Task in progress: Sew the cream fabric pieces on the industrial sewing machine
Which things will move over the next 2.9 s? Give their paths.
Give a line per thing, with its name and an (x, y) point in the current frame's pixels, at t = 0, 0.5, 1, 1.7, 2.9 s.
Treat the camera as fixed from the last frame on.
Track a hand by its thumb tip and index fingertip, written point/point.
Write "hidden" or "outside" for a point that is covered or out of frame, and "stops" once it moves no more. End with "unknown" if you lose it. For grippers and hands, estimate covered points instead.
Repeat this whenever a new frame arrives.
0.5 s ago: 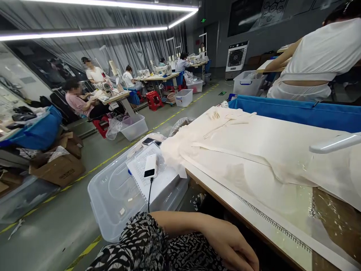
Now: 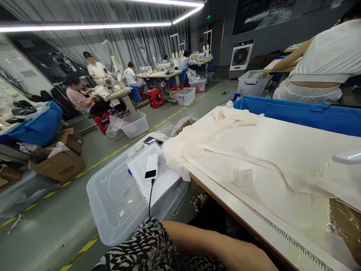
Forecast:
yellow and white tape measure: hidden (282, 247) (261, 205) (268, 208) (265, 207)
wooden-handled awl: hidden outside (293, 223) (289, 236) (284, 242)

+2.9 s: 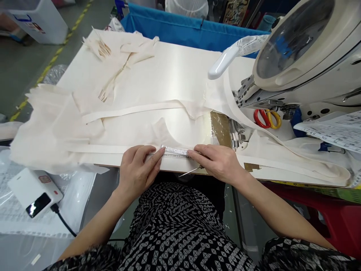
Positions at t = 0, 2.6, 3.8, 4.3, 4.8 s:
yellow and white tape measure: (179, 152) (211, 153) (204, 152) (208, 154) (223, 156)
wooden-handled awl: (195, 170) hidden (214, 167) (228, 161) (243, 156)
left hand: (157, 159)/(165, 149) (157, 161)/(168, 152) (160, 158)/(175, 149) (197, 162)/(216, 150) (208, 166)/(240, 169)

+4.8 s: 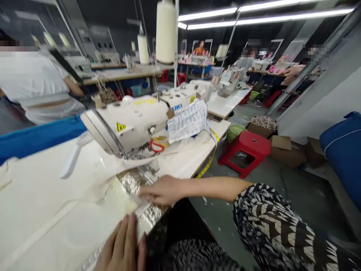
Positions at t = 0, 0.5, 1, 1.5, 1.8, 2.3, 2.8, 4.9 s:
yellow and white tape measure: (142, 209) (151, 195) (152, 194) (161, 187) (163, 185) (171, 175) (171, 177) (212, 137)
wooden-handled awl: (160, 187) (164, 173) (163, 175) (163, 175) (163, 177) (179, 158) (178, 161) hidden
cream fabric piece with long bands: (76, 230) (76, 230) (76, 230) (76, 230) (76, 230) (76, 230) (76, 230) (102, 236)
left hand: (138, 232)/(145, 216) (143, 228)/(138, 206) (143, 227)/(140, 205) (158, 211)/(157, 192) (169, 204)/(169, 185) (170, 201)/(167, 182) (170, 201)/(167, 182) outside
right hand: (149, 199)/(140, 194) (163, 183)/(164, 182) (164, 183)/(161, 184) (163, 184)/(163, 183) (163, 184)/(163, 179) (176, 169)/(177, 167) (178, 169)/(177, 169) (201, 156)/(202, 153)

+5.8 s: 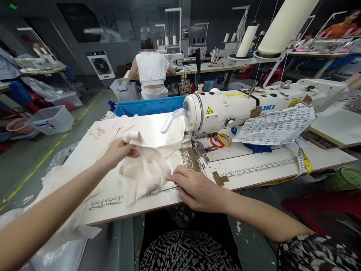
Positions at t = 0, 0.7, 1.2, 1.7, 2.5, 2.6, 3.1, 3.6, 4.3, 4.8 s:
wooden-handled awl: hidden (189, 173) (192, 174) (191, 175) (146, 152) (143, 158) (139, 164) (137, 168) (136, 149) (183, 175)
sheer cream fabric piece: hidden hidden (72, 190) (62, 193) (135, 172) (118, 176) (81, 185) (83, 186) (133, 176) (167, 176)
left hand: (139, 146)/(139, 148) (132, 109)/(130, 100) (66, 198)/(63, 198) (89, 195)/(87, 195) (133, 176)/(135, 180) (108, 183)/(113, 183) (55, 199)/(59, 208) (61, 198)/(63, 201) (135, 180)/(139, 182) (139, 161)/(142, 163)
right hand: (178, 188)/(164, 181) (191, 176)/(185, 176) (189, 178)/(184, 176) (187, 179)/(184, 177) (144, 159)/(139, 156) (142, 163)/(135, 162) (139, 171)/(132, 171) (136, 174)/(131, 174) (132, 156)/(128, 152) (176, 180)/(175, 183)

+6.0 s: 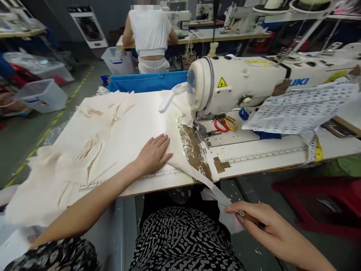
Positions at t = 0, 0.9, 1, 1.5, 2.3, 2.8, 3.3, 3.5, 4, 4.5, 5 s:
wooden-handled awl: (241, 214) (280, 228) (280, 227) (273, 219) (268, 213) (256, 204) (246, 189) (240, 182) (228, 170) (220, 171) (221, 172)
sheer cream fabric piece: (197, 175) (215, 179) (215, 178) (213, 172) (210, 166) (209, 160) (208, 154) (207, 151) (205, 147) (204, 154) (205, 155)
left hand: (170, 154)/(168, 140) (198, 153)/(193, 138) (198, 153)/(194, 137) (200, 148)/(197, 135) (198, 145)/(196, 134) (199, 146)/(199, 138) (199, 146)/(199, 137) (199, 146)/(199, 137) (199, 145)/(199, 136) (193, 140)/(195, 134) (194, 140)/(196, 134)
right hand: (242, 215)/(225, 212) (270, 222)/(256, 222) (267, 221)/(253, 220) (261, 213)/(248, 214) (256, 206)/(243, 208) (248, 199)/(234, 199) (237, 186)/(227, 186) (233, 181)/(223, 178) (224, 170)/(214, 167) (213, 169)/(207, 168) (214, 169)/(206, 170)

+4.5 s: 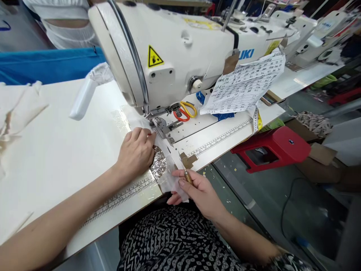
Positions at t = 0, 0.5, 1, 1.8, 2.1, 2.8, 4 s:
wooden-handled awl: (187, 175) (188, 176) (188, 177) (191, 191) (158, 212) (169, 144) (164, 143)
sheer cream fabric piece: (168, 158) (168, 158) (168, 159) (172, 173) (152, 177) (160, 148) (158, 152)
left hand: (151, 143)/(154, 133) (153, 143)/(155, 132) (154, 145)/(157, 134) (153, 141)/(156, 134) (152, 131)/(151, 133) stops
right hand: (179, 178)/(173, 174) (179, 177)/(173, 176) (181, 177)/(173, 178) (181, 192)/(166, 186) (161, 214)/(138, 209) (170, 148)/(163, 143) (168, 146)/(164, 142)

